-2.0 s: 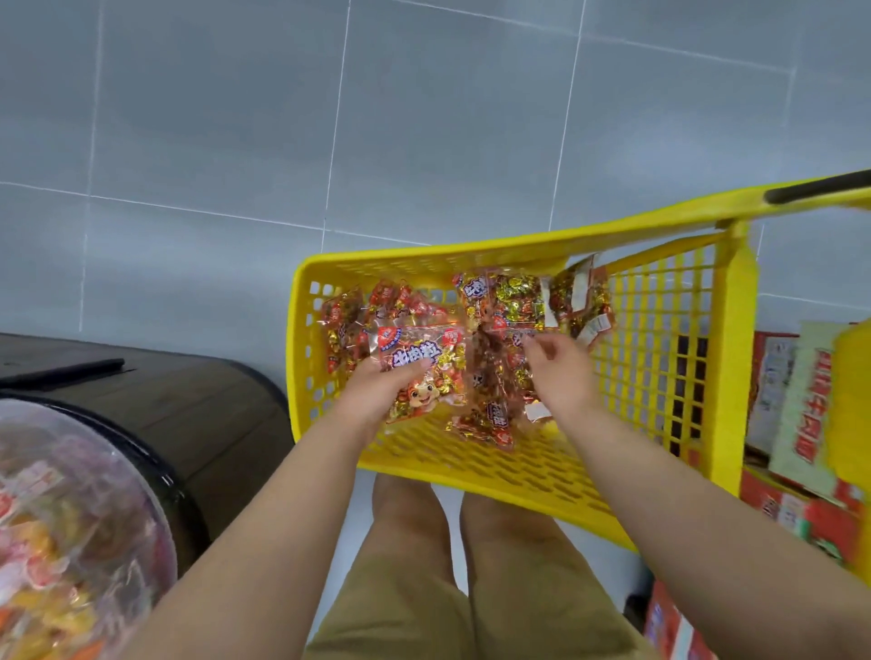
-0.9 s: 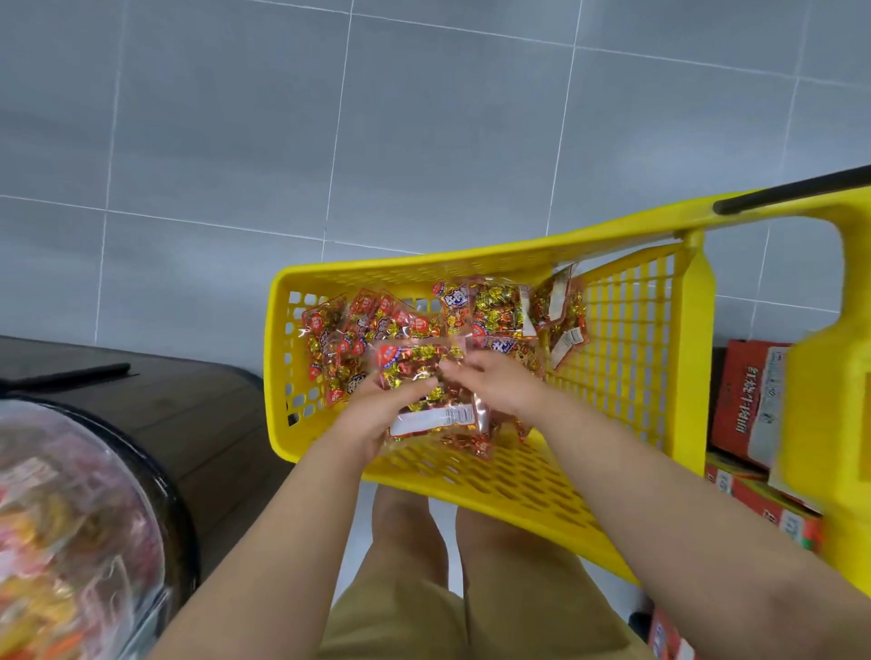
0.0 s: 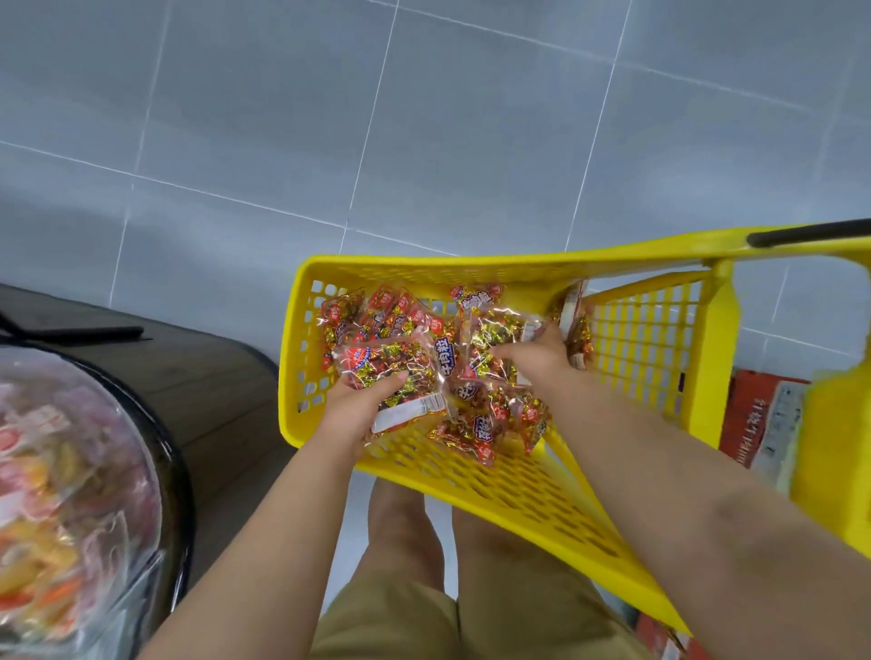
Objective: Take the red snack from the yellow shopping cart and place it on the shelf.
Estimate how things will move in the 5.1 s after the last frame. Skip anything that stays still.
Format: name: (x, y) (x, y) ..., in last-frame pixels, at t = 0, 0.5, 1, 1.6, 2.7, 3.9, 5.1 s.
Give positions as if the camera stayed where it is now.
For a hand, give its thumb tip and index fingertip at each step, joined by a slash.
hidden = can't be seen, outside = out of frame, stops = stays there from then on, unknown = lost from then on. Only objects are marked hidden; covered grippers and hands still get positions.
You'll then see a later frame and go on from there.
red beef cube snack packet: (396, 381) (317, 454) outside outside outside outside outside
red beef cube snack packet: (499, 343) (459, 413) outside outside outside outside hidden
left hand: (408, 369)/(375, 364) (329, 448)/(324, 434) outside outside outside outside outside
right hand: (487, 348)/(538, 323) (441, 410)/(488, 353) outside/(106, 626) outside outside outside outside

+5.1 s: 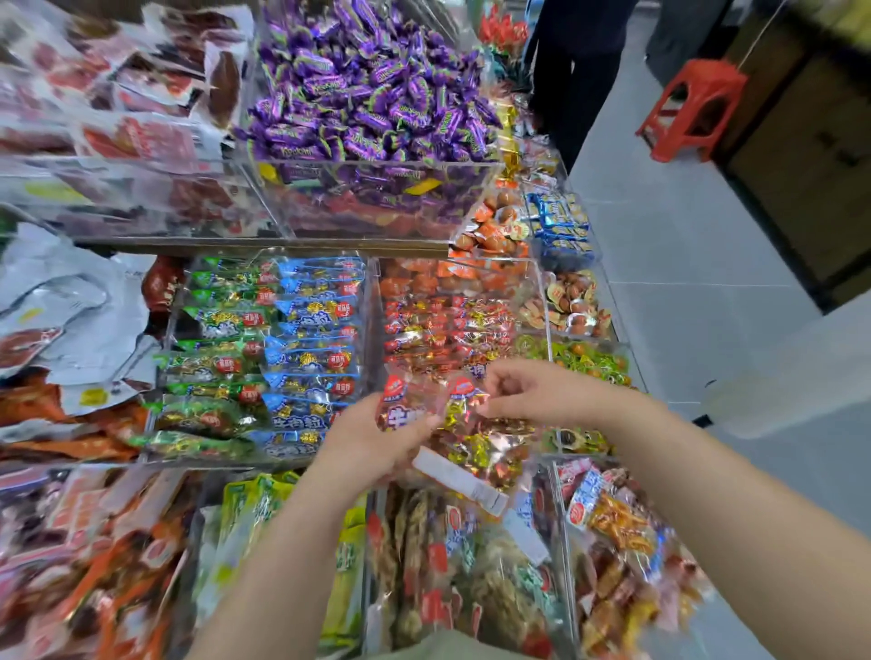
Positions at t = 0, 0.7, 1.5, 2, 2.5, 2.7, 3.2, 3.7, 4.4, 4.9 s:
red beef cube snack packet: (406, 406) (371, 408) (378, 400) (379, 399) (383, 400) (387, 400) (390, 400) (427, 397) (480, 400) (472, 399)
red beef cube snack packet: (476, 449) (481, 367) (478, 383) hidden hidden hidden hidden hidden hidden hidden
left hand: (433, 411)/(412, 420) (370, 389)/(369, 395) (374, 377)/(373, 383) (378, 375)/(378, 382) (383, 376)/(384, 382) (385, 376)/(385, 383) (383, 381)/(382, 368) (411, 383)/(413, 382) (378, 384)/(330, 320) (378, 381)/(331, 325)
right hand: (476, 408)/(498, 402) (504, 384)/(518, 386) (495, 375)/(483, 365) (490, 396)/(471, 341) (472, 394)/(490, 325) (462, 398)/(464, 333) (462, 389)/(463, 327) (454, 370)/(434, 308) (505, 389)/(484, 380) (498, 402)/(483, 339)

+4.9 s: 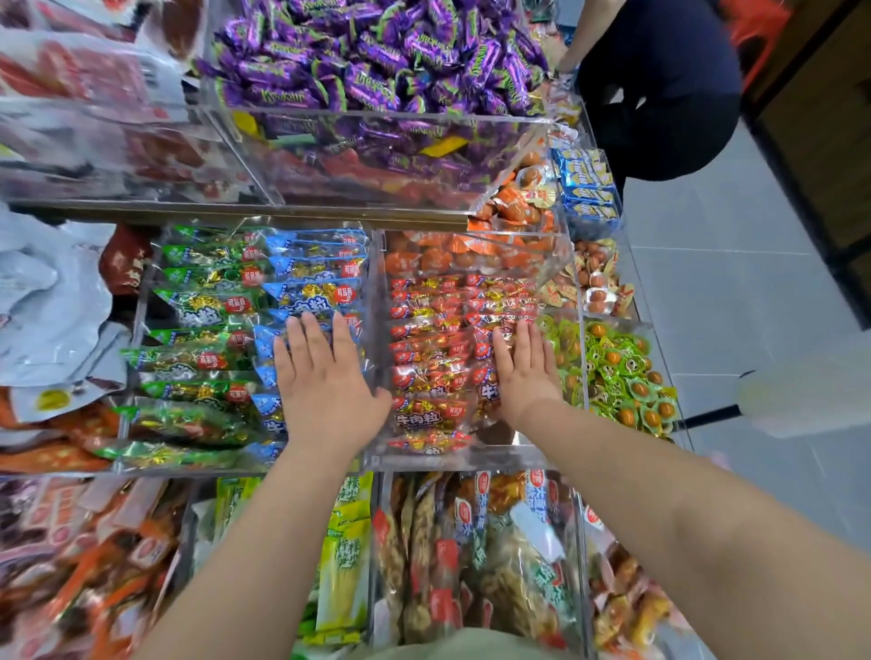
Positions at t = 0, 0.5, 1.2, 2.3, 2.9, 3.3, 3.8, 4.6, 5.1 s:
left hand: (385, 376)/(330, 311) (392, 368)/(332, 309) (458, 623)/(447, 645) outside outside outside outside outside outside
right hand: (515, 393)/(502, 325) (501, 417)/(503, 328) outside outside outside outside outside outside outside

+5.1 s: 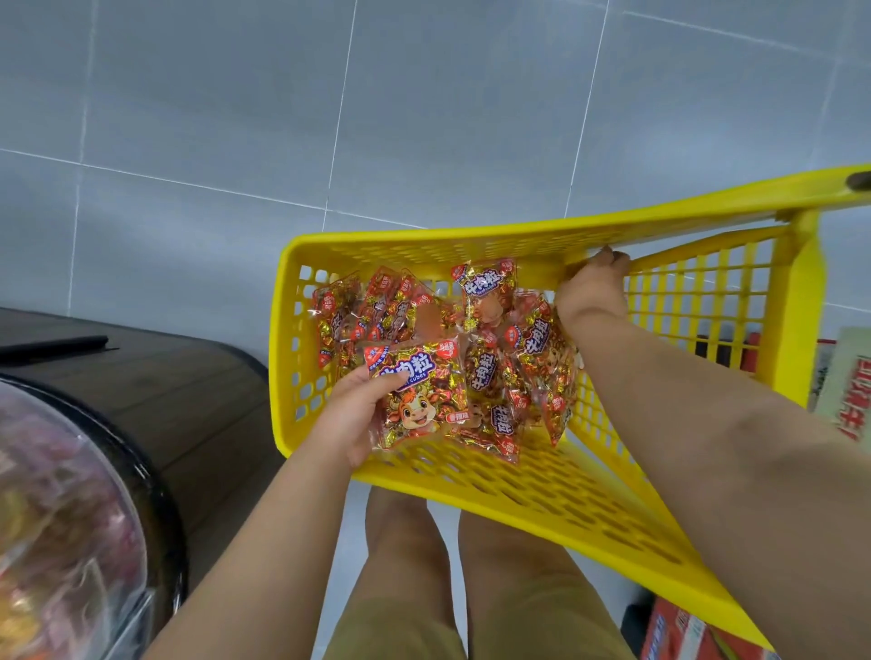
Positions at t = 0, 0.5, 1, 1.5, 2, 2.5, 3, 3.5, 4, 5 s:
red beef cube snack packet: (418, 391) (429, 374) (430, 349) hidden hidden hidden hidden hidden hidden hidden
red beef cube snack packet: hidden (556, 313) (476, 384) (465, 384) (406, 410) outside outside outside outside outside
red beef cube snack packet: (589, 291) (589, 291) (589, 291) (571, 294) (528, 373) outside outside outside outside hidden
left hand: (410, 378)/(409, 371) (432, 360)/(413, 348) (467, 366)/(446, 345) (458, 359)/(422, 349) (394, 386)/(394, 371) outside outside outside outside unknown
right hand: (580, 278)/(599, 257) (573, 298)/(567, 295) (446, 428)/(443, 421) (565, 319)/(586, 302) (516, 394)/(515, 342) outside outside unknown

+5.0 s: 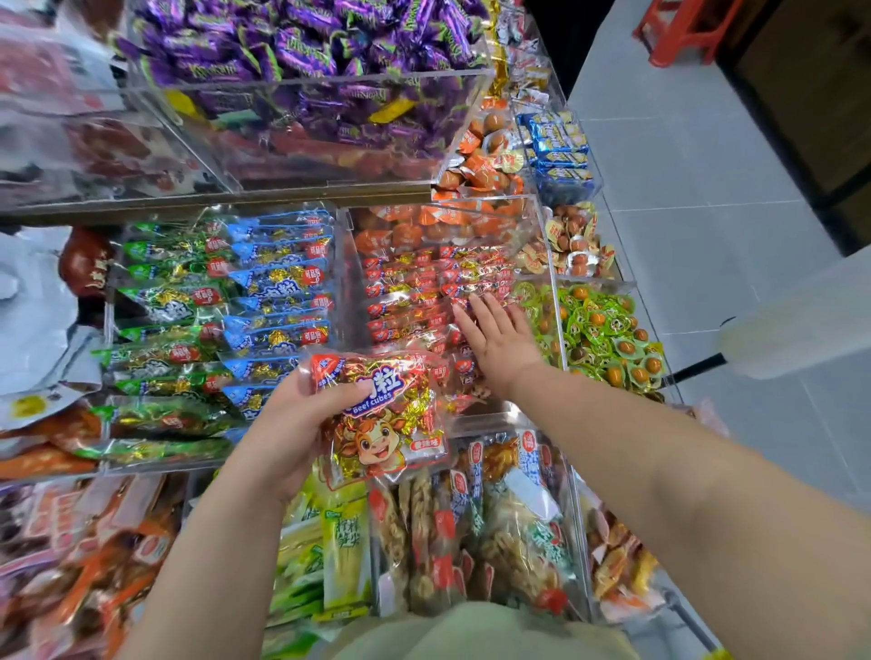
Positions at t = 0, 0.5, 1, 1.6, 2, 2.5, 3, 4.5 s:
red beef cube snack packet: hidden hidden (373, 399) (360, 406) (361, 401) (284, 370) (302, 368) (394, 234)
red beef cube snack packet: (381, 416) (413, 422) (517, 336) (483, 363) (480, 363) (469, 370) (469, 370) hidden
left hand: (372, 390)/(371, 368) (412, 394)/(394, 379) (363, 351)/(364, 358) (351, 358)/(358, 365) (349, 352)/(357, 359) (251, 320)/(263, 326) (267, 315)/(286, 316) (363, 313)/(299, 243)
right hand: (494, 364)/(461, 302) (438, 361)/(433, 341) (527, 347)/(537, 322) (511, 390)/(474, 380) (508, 390)/(491, 381) (477, 391)/(466, 301) (481, 409)/(464, 310) (427, 233)/(488, 211)

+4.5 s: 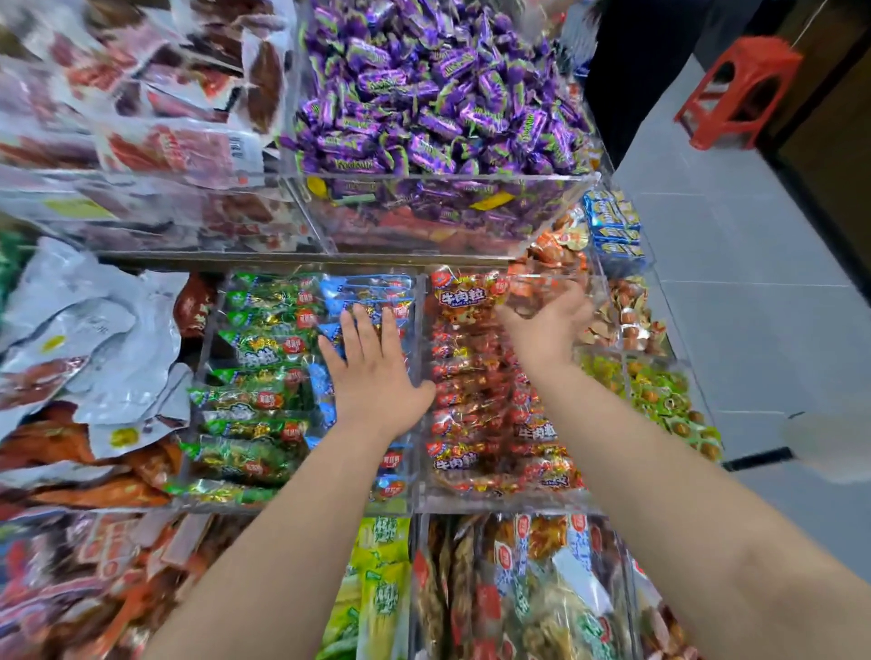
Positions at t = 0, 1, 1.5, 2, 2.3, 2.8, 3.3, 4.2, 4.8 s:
left hand: (432, 375)/(381, 304) (488, 416)/(486, 396) outside outside outside outside outside outside outside
right hand: (498, 304)/(557, 287) (603, 452)/(594, 445) outside outside outside outside outside outside outside

